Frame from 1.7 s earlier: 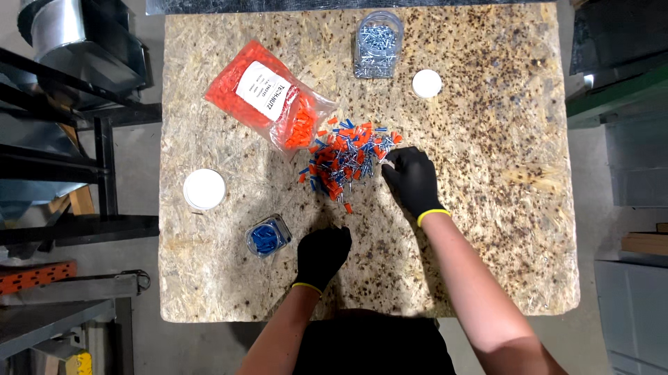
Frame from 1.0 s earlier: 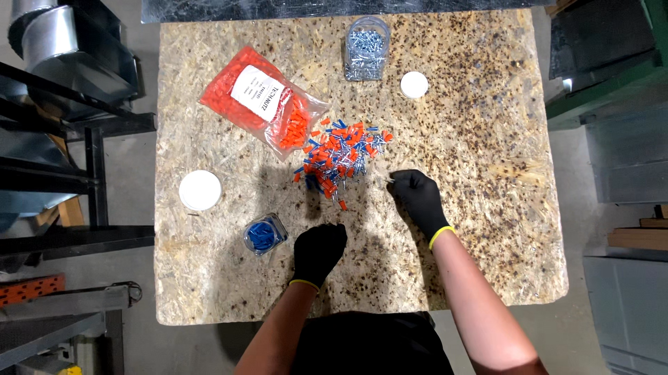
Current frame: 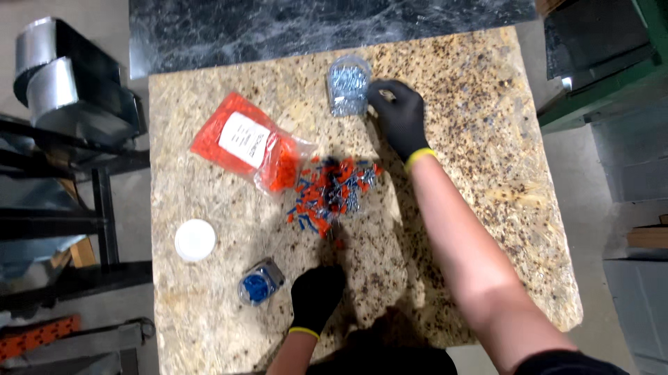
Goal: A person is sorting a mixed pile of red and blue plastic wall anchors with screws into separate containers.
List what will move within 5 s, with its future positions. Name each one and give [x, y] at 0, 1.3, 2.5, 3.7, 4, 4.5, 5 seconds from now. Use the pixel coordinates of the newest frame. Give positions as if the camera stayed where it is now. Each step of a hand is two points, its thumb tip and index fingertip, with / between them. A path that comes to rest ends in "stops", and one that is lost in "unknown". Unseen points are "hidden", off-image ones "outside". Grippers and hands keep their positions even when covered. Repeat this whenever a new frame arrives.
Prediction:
left hand: [336, 273]/[334, 287] [347, 272]/[337, 270] [345, 272]/[336, 269] [283, 160]/[276, 152] [277, 175]/[273, 177] [331, 224]/[322, 218] [328, 221]/[324, 223]
right hand: [369, 95]/[368, 92] [381, 216]/[379, 217] [377, 213]/[386, 196] [382, 246]/[386, 227] stops

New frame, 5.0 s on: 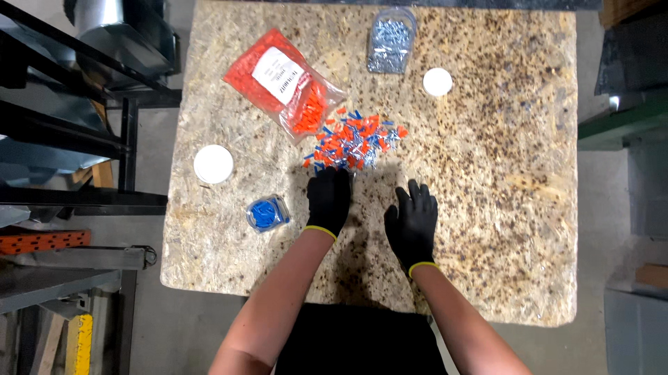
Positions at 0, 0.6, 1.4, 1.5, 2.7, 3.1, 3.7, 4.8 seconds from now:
left hand: [342, 176]/[338, 177] [307, 93]/[305, 95] [344, 220]/[335, 217] [345, 227]/[336, 223] [335, 226]/[326, 240] [337, 223]/[324, 237] [333, 231]/[326, 241] [340, 230]/[330, 239]
right hand: [392, 206]/[398, 188] [392, 206]/[398, 189] [383, 199]/[390, 186] [366, 196]/[371, 187] [308, 98]/[314, 95] [328, 168]/[337, 164] [301, 169]/[303, 168] [318, 119]/[321, 121]

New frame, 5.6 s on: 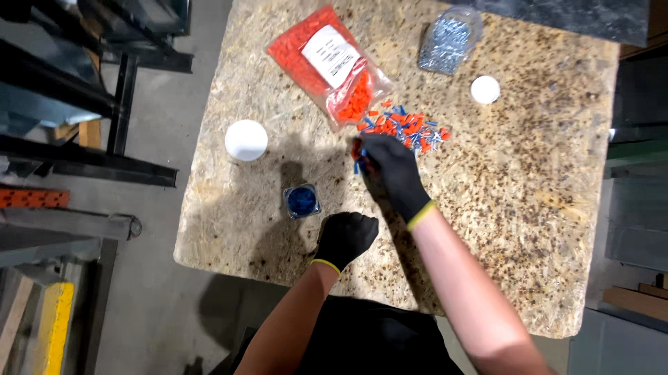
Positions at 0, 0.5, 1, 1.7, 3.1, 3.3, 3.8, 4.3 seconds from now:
blue plastic wall anchor: [362, 152] [327, 195] hidden hidden hidden hidden hidden hidden
left hand: [373, 223]/[362, 235] [355, 233]/[349, 245] [363, 232]/[355, 245] [383, 225]/[370, 233] [373, 225]/[364, 232] [368, 204]/[362, 202] [353, 170]/[351, 163] [356, 197]/[354, 191]
right hand: [359, 146]/[356, 144] [339, 192]/[335, 186] [356, 186]/[354, 177] [400, 111]/[406, 106] [417, 198]/[425, 186] [430, 205]/[439, 191] stops

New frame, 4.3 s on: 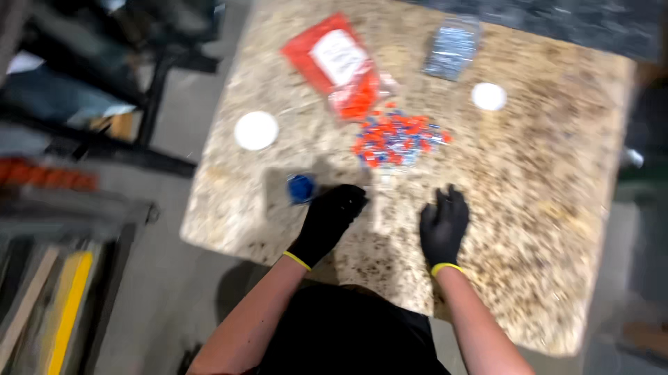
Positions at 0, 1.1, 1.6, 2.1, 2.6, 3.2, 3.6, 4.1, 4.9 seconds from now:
left hand: [356, 187]/[356, 182] [377, 178]/[364, 167] [370, 171]/[370, 163] [360, 191]/[357, 185] [314, 206]/[303, 195] [368, 169]/[370, 158] [398, 167]/[393, 159] [333, 183]/[331, 175] [377, 237]/[360, 244]
right hand: [429, 206]/[438, 192] [433, 205]/[442, 193] [432, 205]/[441, 192] [431, 206]/[439, 192] [429, 204]/[437, 191] [432, 205]/[441, 192] [433, 207]/[443, 193] [429, 206]/[438, 192] [370, 196]/[381, 195]

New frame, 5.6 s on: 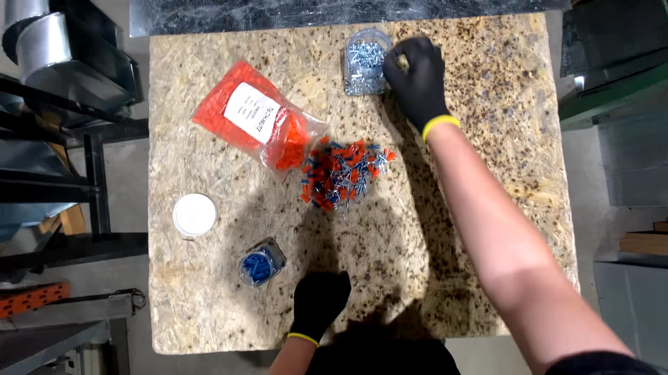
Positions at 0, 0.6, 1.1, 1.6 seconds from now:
right hand: [386, 60]/[389, 68] [388, 184]/[395, 198] [364, 200]/[369, 200] [396, 208]/[392, 202]

